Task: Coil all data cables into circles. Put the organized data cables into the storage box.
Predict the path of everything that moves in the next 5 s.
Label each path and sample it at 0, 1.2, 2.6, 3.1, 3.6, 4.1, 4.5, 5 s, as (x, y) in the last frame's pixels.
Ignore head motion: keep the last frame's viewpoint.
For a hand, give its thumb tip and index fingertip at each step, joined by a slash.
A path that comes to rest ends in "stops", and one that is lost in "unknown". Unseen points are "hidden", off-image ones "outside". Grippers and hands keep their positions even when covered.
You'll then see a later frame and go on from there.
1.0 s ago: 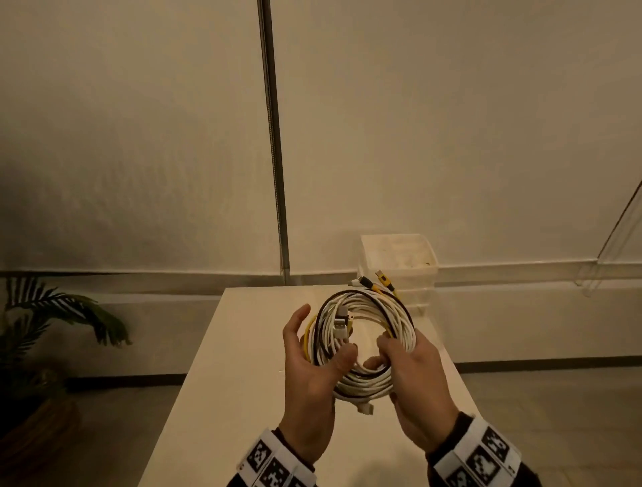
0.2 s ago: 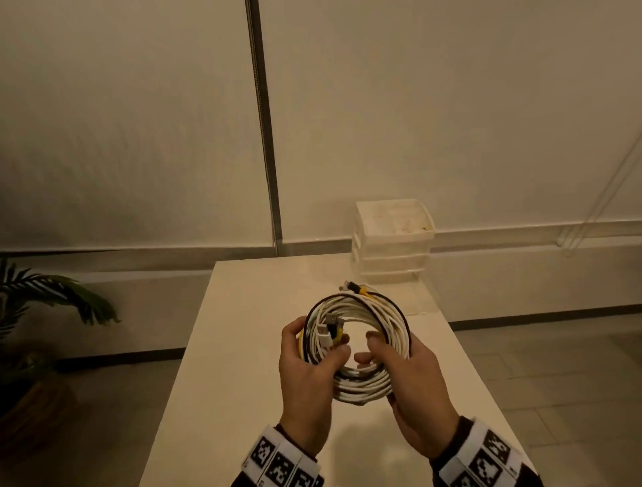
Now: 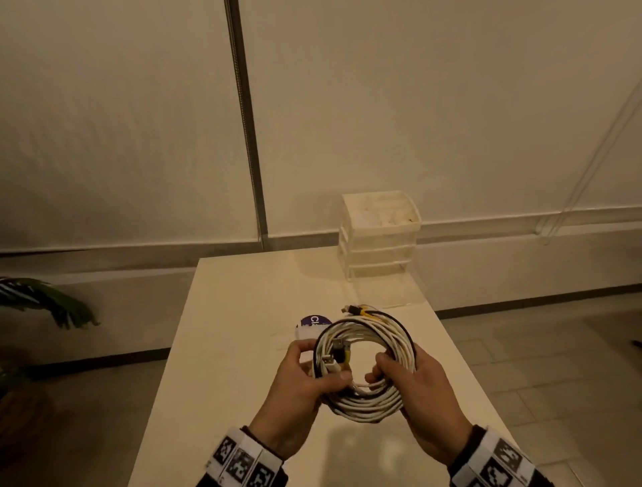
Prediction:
coiled bundle of data cables: (365, 365) (409, 272) (390, 272) (388, 276) (386, 275) (387, 276) (391, 267) (391, 267)
left hand: (353, 382)/(331, 345) (393, 275)/(394, 276) (381, 282)/(375, 269) (381, 283)/(377, 269) (379, 283)/(370, 274) (379, 287)/(375, 277) (367, 271)/(366, 264) (361, 279)/(356, 262)
right hand: (382, 358)/(377, 353) (415, 271)/(408, 276) (396, 265)/(394, 263) (403, 276)/(397, 275) (394, 279)/(385, 269) (397, 281)/(389, 266) (412, 264)/(407, 258) (412, 279)/(412, 258)

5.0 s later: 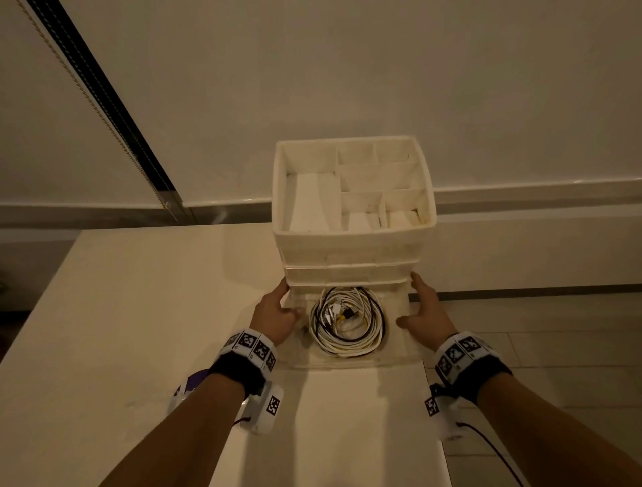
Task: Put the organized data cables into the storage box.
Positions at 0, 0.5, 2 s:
translucent plastic drawer: (350, 329) (350, 317) (348, 294)
left hand: (302, 312)/(301, 276) (299, 289)/(293, 279) (302, 296)/(293, 281)
right hand: (399, 321)/(410, 274) (400, 302)/(406, 287) (392, 294)/(404, 277)

